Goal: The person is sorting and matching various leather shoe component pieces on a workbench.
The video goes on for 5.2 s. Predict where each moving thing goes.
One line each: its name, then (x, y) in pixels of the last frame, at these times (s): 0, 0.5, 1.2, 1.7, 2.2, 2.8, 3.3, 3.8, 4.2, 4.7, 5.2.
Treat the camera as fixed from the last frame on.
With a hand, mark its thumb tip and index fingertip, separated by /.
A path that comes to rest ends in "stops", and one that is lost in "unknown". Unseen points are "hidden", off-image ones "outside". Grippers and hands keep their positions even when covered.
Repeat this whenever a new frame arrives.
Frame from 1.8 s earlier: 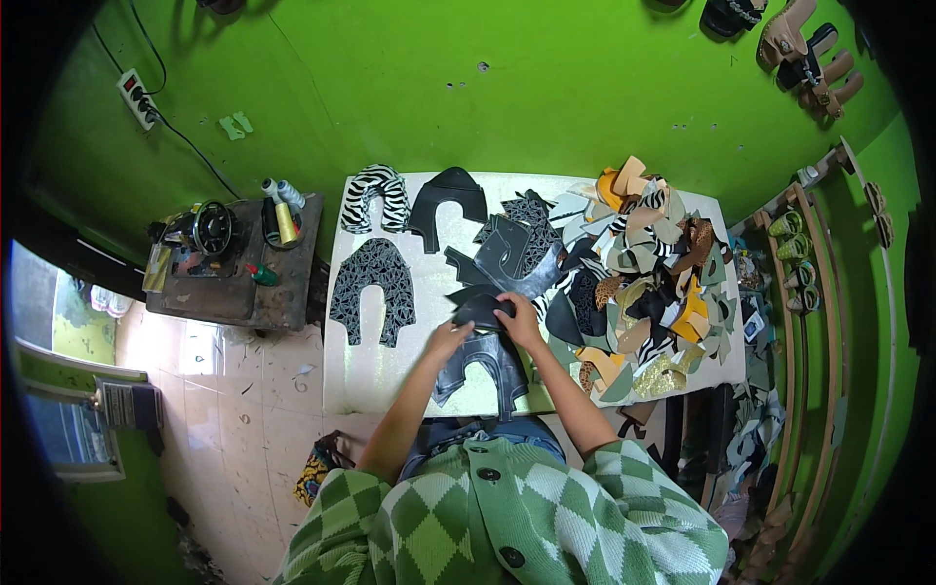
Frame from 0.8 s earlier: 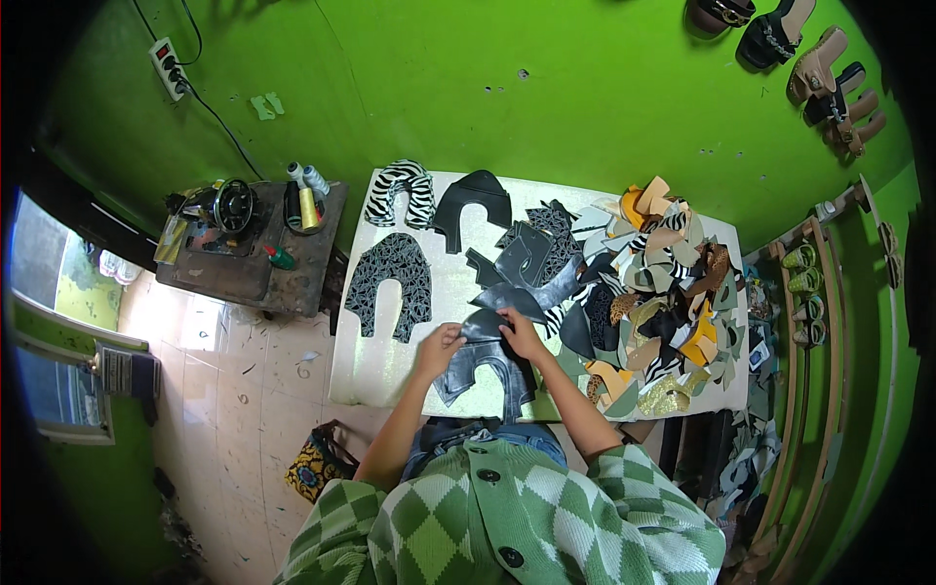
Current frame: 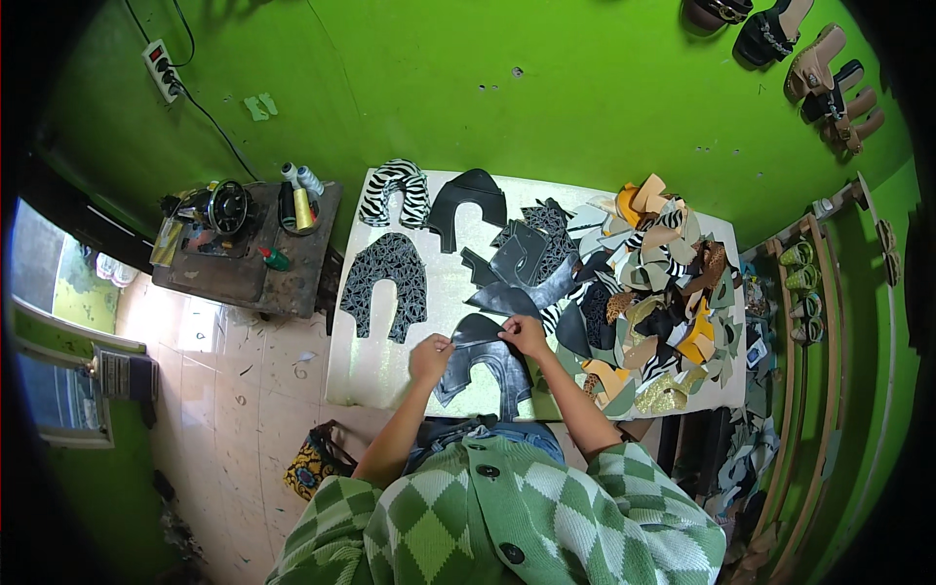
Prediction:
right hand: (499, 336)/(505, 329) (499, 332)/(507, 330) (503, 330)/(507, 329) (503, 334)/(507, 332) (502, 338)/(508, 332) (495, 362)/(483, 343) (498, 359)/(485, 341) (503, 346)/(508, 330) (504, 349)/(507, 342) stops

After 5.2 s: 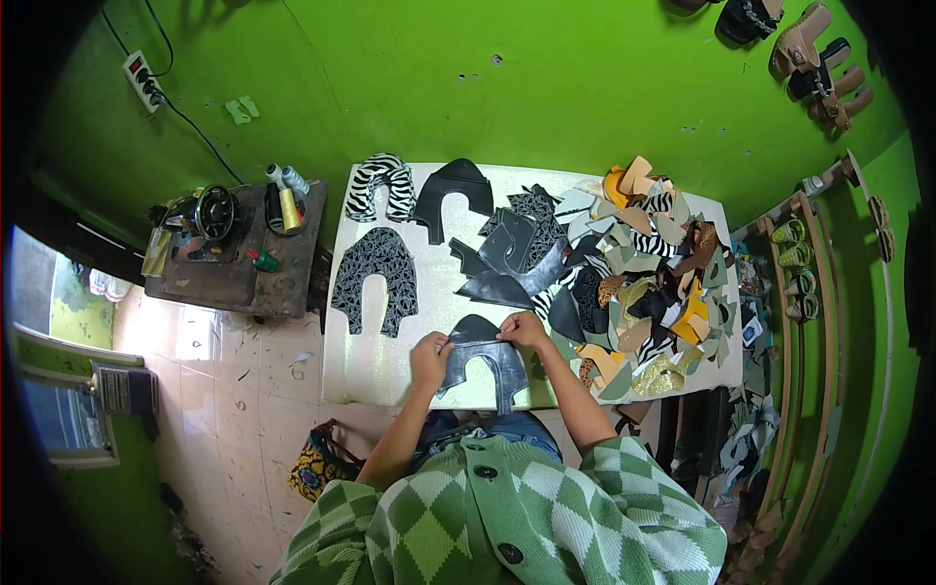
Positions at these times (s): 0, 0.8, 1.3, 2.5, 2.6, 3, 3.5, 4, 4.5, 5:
right hand: (498, 340)/(504, 332) (490, 341)/(502, 335) (481, 351)/(497, 343) (478, 346)/(483, 336) (478, 343)/(484, 334) (484, 346)/(490, 337) (492, 347)/(509, 341) (502, 345)/(510, 332) (503, 343)/(507, 332) (503, 329)/(507, 333)

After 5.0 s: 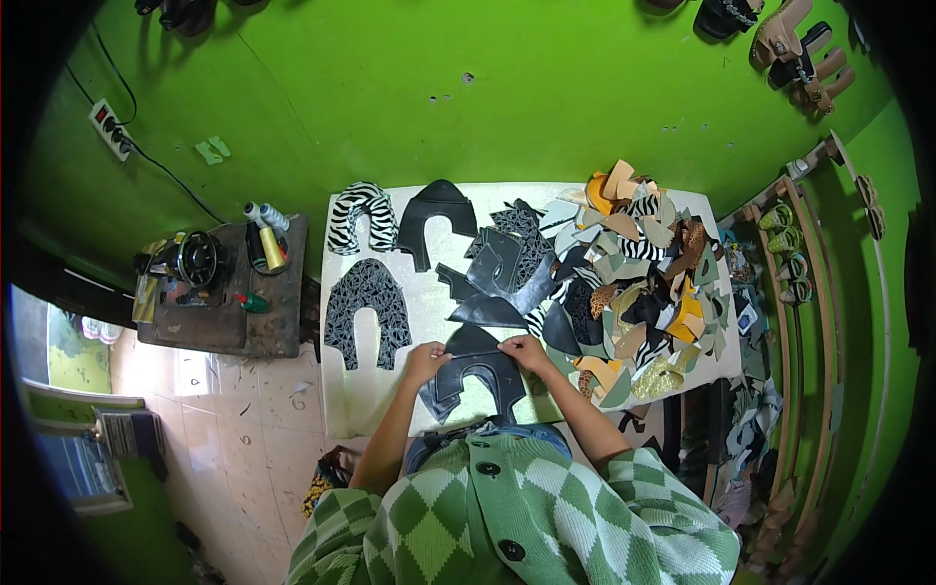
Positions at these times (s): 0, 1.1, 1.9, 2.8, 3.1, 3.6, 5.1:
black triangular leather toe cap: (471, 339) (467, 336) (466, 304) (446, 195) (440, 199) (441, 192) (440, 191)
black U-shaped leather shoe upper: (475, 364) (471, 361) (468, 330) (445, 215) (441, 219) (442, 213) (438, 209)
left hand: (451, 357)/(445, 352) (448, 353)/(442, 350) (448, 322)/(441, 321) (416, 209)/(413, 208) (416, 214)/(412, 212) (420, 211)/(419, 204) (447, 368)/(445, 355)
right hand: (498, 348)/(503, 351) (492, 341)/(497, 344) (490, 322)/(495, 325) (467, 213)/(471, 214) (465, 214)/(470, 213) (467, 210)/(466, 204) (511, 332)/(516, 313)

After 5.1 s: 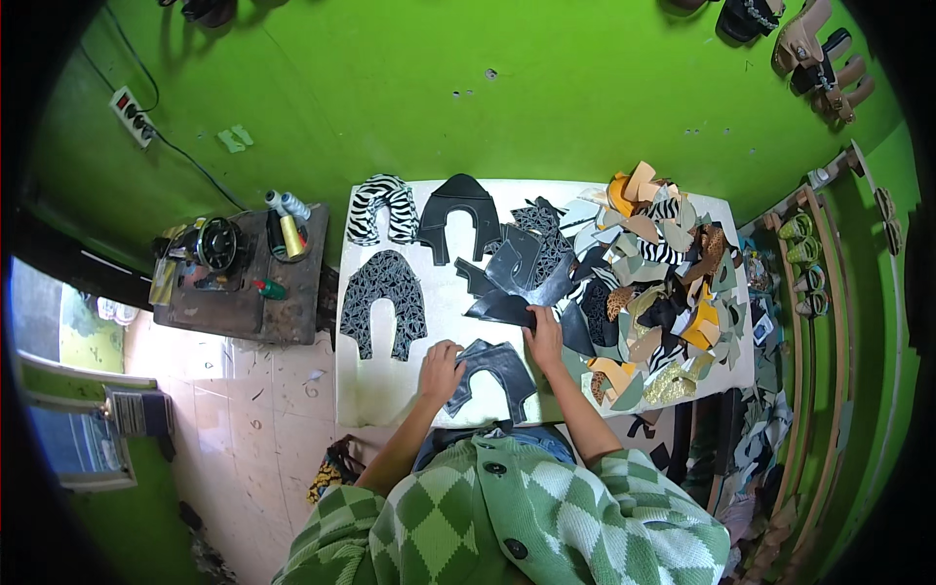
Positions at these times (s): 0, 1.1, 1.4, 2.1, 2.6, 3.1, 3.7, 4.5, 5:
black triangular leather toe cap: (503, 307) (470, 337) (473, 339) (473, 341) (472, 343) (473, 344) (473, 343) (475, 342) (464, 346)
left hand: (461, 364)/(460, 351) (449, 353)/(446, 351) (452, 359)/(446, 357) (451, 360)/(445, 360) (453, 366)/(451, 359) (466, 383)/(467, 363) (469, 386)/(469, 363) (470, 383)/(472, 360) (472, 386)/(477, 361)
right hand: (527, 330)/(532, 311) (493, 343)/(498, 328) (500, 344)/(506, 336) (501, 343)/(512, 339) (506, 345)/(506, 344) (503, 368)/(490, 356) (501, 369)/(489, 356) (518, 357)/(513, 351) (476, 323)/(473, 318)

